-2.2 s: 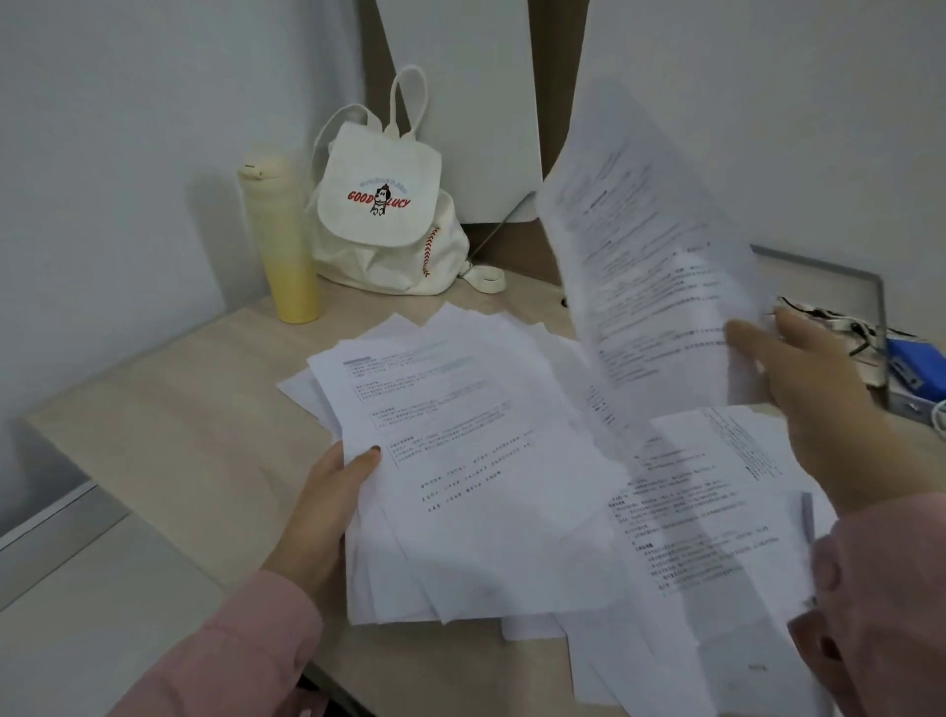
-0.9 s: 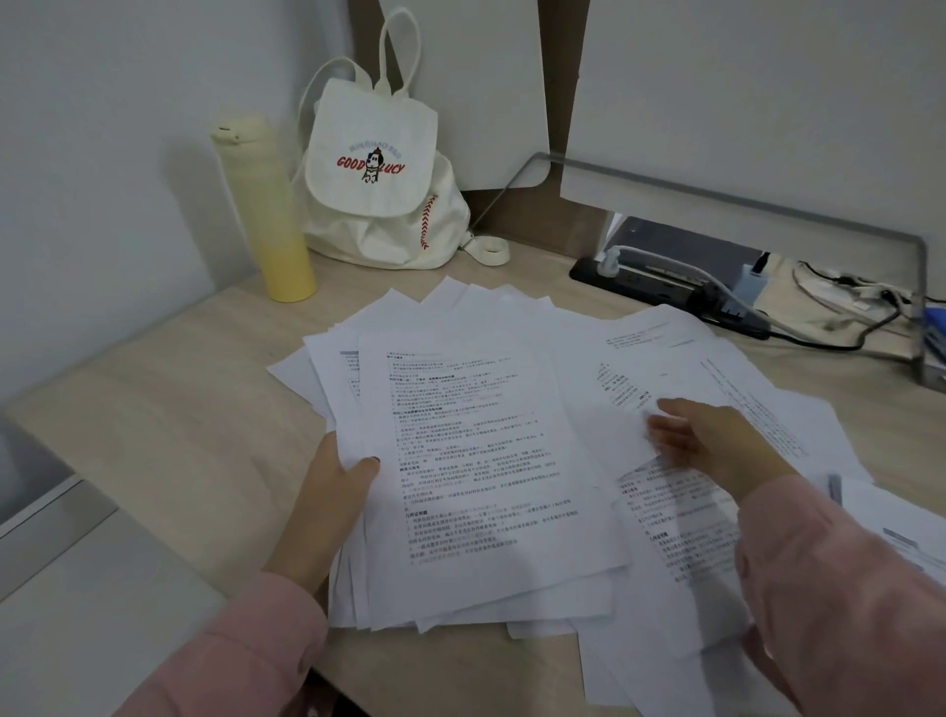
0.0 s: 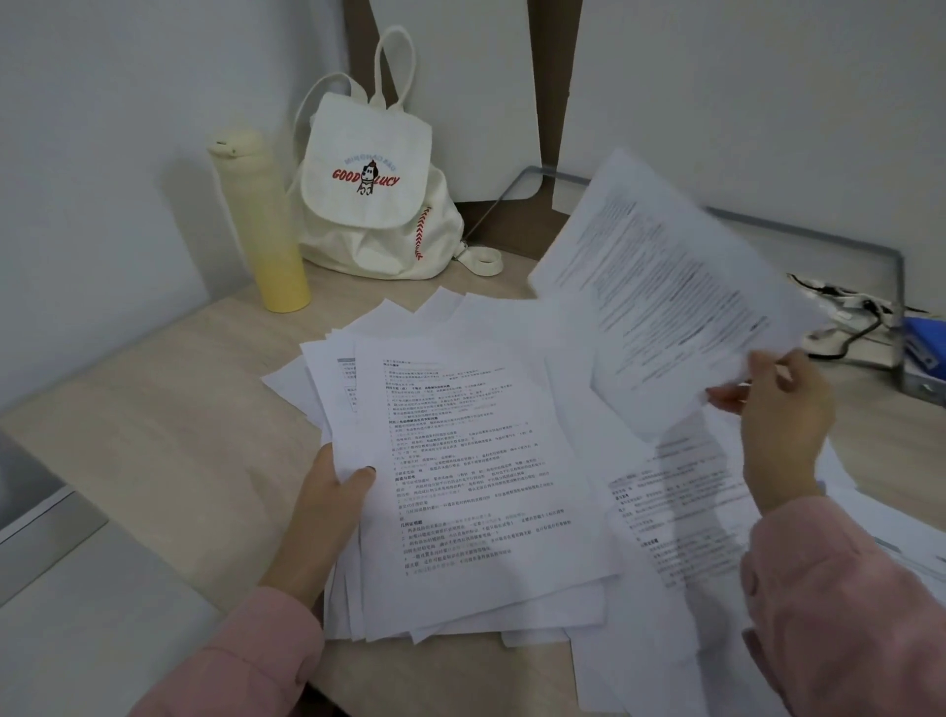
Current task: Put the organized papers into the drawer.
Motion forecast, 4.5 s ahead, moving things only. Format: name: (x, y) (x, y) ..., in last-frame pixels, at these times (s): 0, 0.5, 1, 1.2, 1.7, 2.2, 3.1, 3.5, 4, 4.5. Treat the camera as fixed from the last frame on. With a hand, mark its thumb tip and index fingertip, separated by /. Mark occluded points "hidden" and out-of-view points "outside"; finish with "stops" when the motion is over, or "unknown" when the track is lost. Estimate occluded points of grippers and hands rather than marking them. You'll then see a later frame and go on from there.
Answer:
stack of printed papers: (461, 485) (502, 474) (462, 514) (460, 516) (489, 534) (550, 557) (642, 194) (602, 318) (618, 358) (639, 403)
printed sheet of paper: (476, 476) (511, 468) (505, 377) (507, 397) hidden hidden hidden hidden hidden hidden
printed sheet of paper: (673, 288) (679, 308) (585, 533) (572, 534) (561, 554) (603, 590) (631, 298) (609, 328) (627, 357) (652, 408)
left hand: (371, 463)/(369, 431) (421, 450)/(412, 419) (425, 457)/(434, 433) (424, 459)/(439, 437) (464, 472)/(455, 437) (466, 475)/(463, 451) (521, 237)/(519, 222) (526, 258)/(508, 218) (538, 333)/(512, 299) (557, 384)/(558, 369)
right hand: (762, 352)/(742, 360) (738, 411)/(741, 412) (726, 449)/(734, 457) (677, 414)/(685, 435) (562, 367)/(538, 361) (672, 464)/(672, 431) (785, 272)/(767, 232) (725, 326)/(708, 291) (701, 424)/(696, 379) (775, 479)/(749, 461)

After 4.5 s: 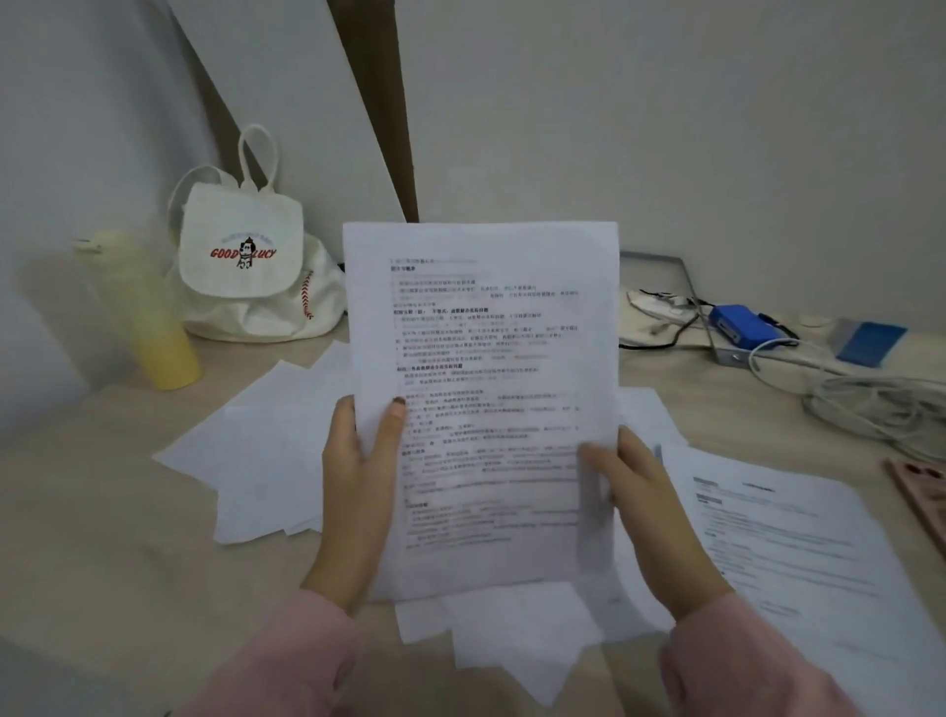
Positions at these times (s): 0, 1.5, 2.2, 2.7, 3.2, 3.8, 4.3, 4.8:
stack of printed papers: (485, 407) (766, 507) stops
printed sheet of paper: (485, 407) (813, 639) hidden hidden hidden hidden hidden hidden
stack of printed papers: hidden (435, 460) (420, 435) (369, 424) (358, 334) (441, 406) (432, 428) (361, 415)
left hand: (401, 401)/(403, 390) (708, 543)/(697, 501) (433, 515)/(412, 456) (402, 545)/(373, 446) (324, 397)/(331, 415) (372, 454)/(375, 435) (312, 439)/(332, 426) (295, 449)/(307, 425)
right hand: (585, 444)/(567, 435) (903, 618)/(911, 581) (496, 454)/(493, 450) (440, 445)/(427, 439) (492, 338)/(470, 349) (527, 397)/(520, 376) (608, 424)/(598, 417) (576, 435)/(569, 417)

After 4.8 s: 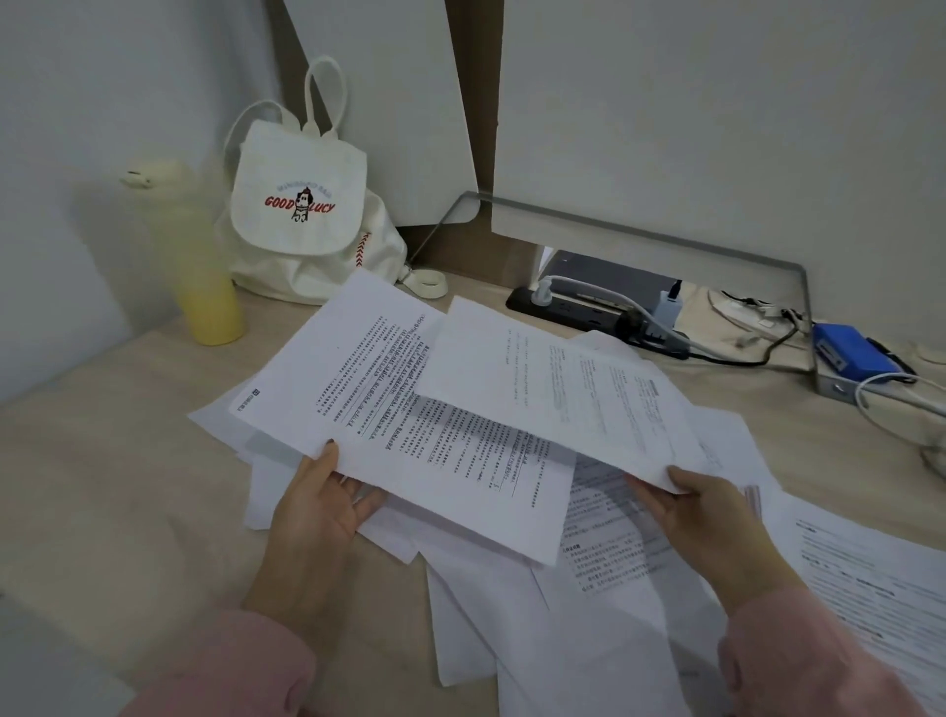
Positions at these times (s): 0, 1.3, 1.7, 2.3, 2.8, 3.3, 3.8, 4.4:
stack of printed papers: (421, 414) (498, 519) (476, 502) (492, 491) (459, 509) (472, 504) (557, 485) (619, 526)
printed sheet of paper: hidden hidden (620, 464) (648, 365) (524, 447) (486, 511) (570, 496) (619, 532)
sheet with dense underlined text: hidden hidden hidden hidden hidden hidden (384, 403) (450, 448)
left hand: (339, 437)/(355, 410) (458, 456)/(454, 433) (390, 452)/(383, 437) (388, 460)/(389, 440) (376, 426)/(390, 438) (405, 469)/(402, 444) (422, 436)/(433, 429) (436, 478)/(401, 454)
right hand: (658, 462)/(648, 437) (624, 456)/(613, 457) (653, 472)/(693, 437) (734, 340)/(719, 346) (598, 420)/(590, 437) (561, 465)/(570, 445) (650, 471)/(639, 462) (706, 502)/(696, 493)

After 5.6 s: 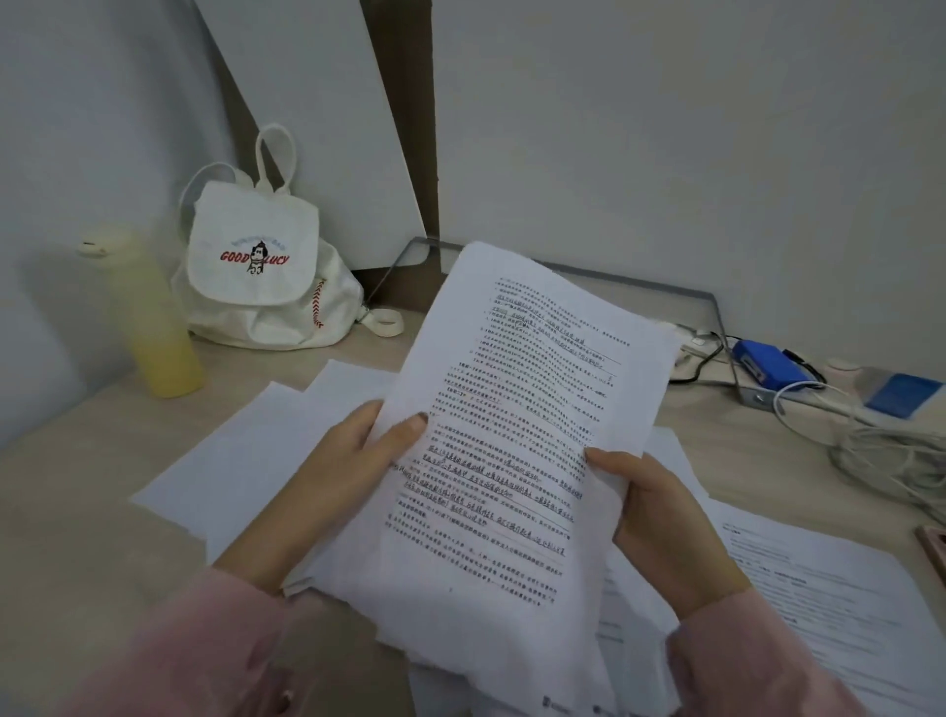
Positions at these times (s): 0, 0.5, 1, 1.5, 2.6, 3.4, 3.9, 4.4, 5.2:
stack of printed papers: (503, 488) (539, 514) (527, 551) (525, 546) (387, 512) (419, 556) (297, 524) (306, 547) (313, 534)
sheet with dense underlined text: (510, 451) (539, 499) (534, 528) (532, 531) (384, 490) hidden hidden hidden hidden
printed worksheet: hidden hidden hidden hidden (587, 430) (419, 556) (304, 524) (309, 546) (318, 534)
small bunch of printed papers: hidden hidden hidden hidden hidden hidden hidden (430, 416) (483, 414)
left hand: (424, 413)/(427, 406) (442, 503)/(448, 496) (410, 534)/(398, 487) (463, 522)/(465, 511) (313, 525)/(323, 502) (351, 544)/(358, 521) (225, 522)/(229, 490) (220, 552)/(224, 518) (235, 540)/(250, 507)
right hand: (584, 452)/(559, 417) (621, 498)/(618, 476) (596, 546)/(644, 500) (614, 529)/(601, 516) (627, 399)/(608, 335) (502, 513)/(492, 474) (503, 481)/(502, 476) (421, 486)/(419, 499) (567, 479)/(533, 443)

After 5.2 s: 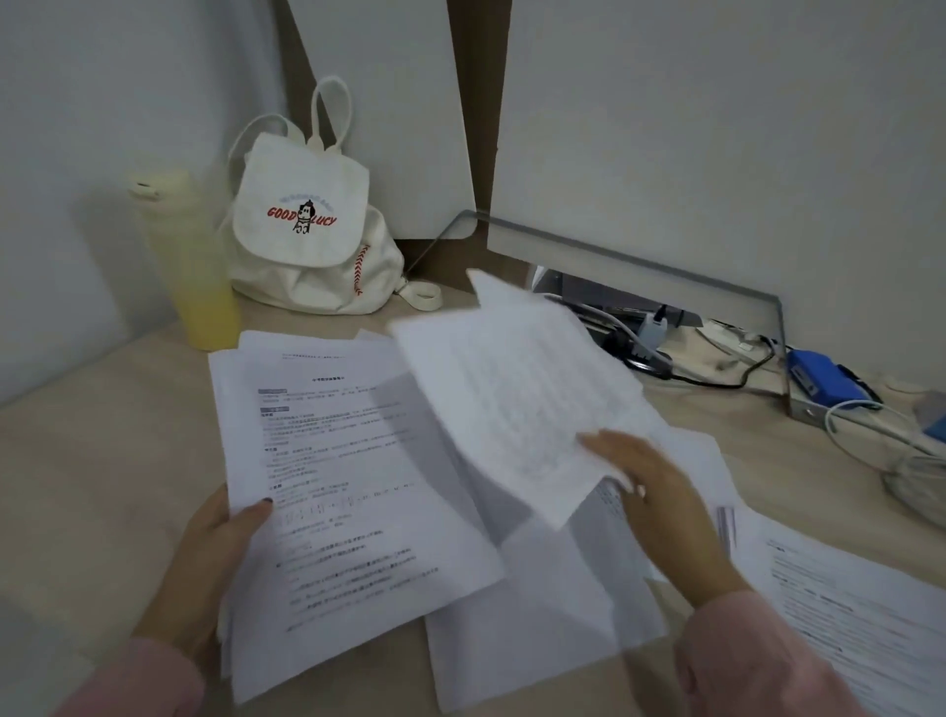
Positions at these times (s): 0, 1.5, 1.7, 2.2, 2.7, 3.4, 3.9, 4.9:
stack of printed papers: (347, 503) (349, 514) (351, 503) (403, 302) (457, 380) (569, 478) outside (818, 593)
small bunch of printed papers: (525, 399) (566, 430) stops
left hand: (272, 500)/(288, 468) (295, 499)/(289, 470) (279, 505)/(280, 469) (274, 412)/(272, 372) (333, 428)/(333, 378) (452, 477)/(449, 449) (795, 658)/(837, 603) (574, 516)/(562, 471)
right hand: (613, 476)/(580, 434) (331, 442)/(324, 442) (408, 439)/(406, 418) (510, 382)/(496, 345) (558, 436)/(538, 408) (641, 514)/(629, 485) outside (738, 584)/(728, 528)

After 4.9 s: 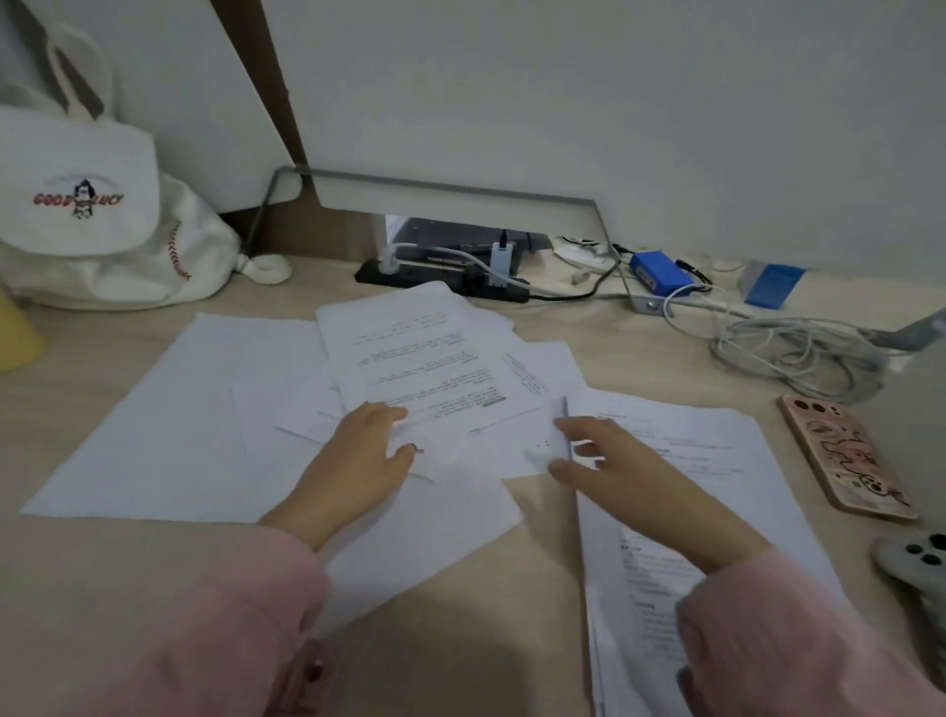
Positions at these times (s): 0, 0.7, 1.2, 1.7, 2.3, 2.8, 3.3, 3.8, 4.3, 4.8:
small bunch of printed papers: (421, 358) (407, 368) (361, 493) (295, 528) (279, 539) (189, 558) (213, 530) (243, 499) (243, 542) (223, 545)
printed sheet of paper: hidden hidden hidden hidden hidden (388, 513) (408, 489) (247, 264) (286, 421) (245, 477)
left hand: (415, 437)/(406, 400) (333, 435)/(328, 409) (335, 410)/(309, 307) (285, 422)/(291, 428) (109, 476)/(138, 477) (114, 497)/(136, 490) (96, 490)/(108, 492) (121, 483)/(134, 475) (122, 500)/(140, 478) (130, 471)/(154, 471)
right hand: (545, 450)/(543, 407) (446, 399)/(439, 391) (416, 421)/(409, 433) (363, 385)/(365, 383) (387, 410)/(403, 430) (380, 398)/(375, 379) (420, 435)/(425, 429) (325, 315)/(309, 284) (316, 471)/(271, 444) (175, 473)/(172, 460)

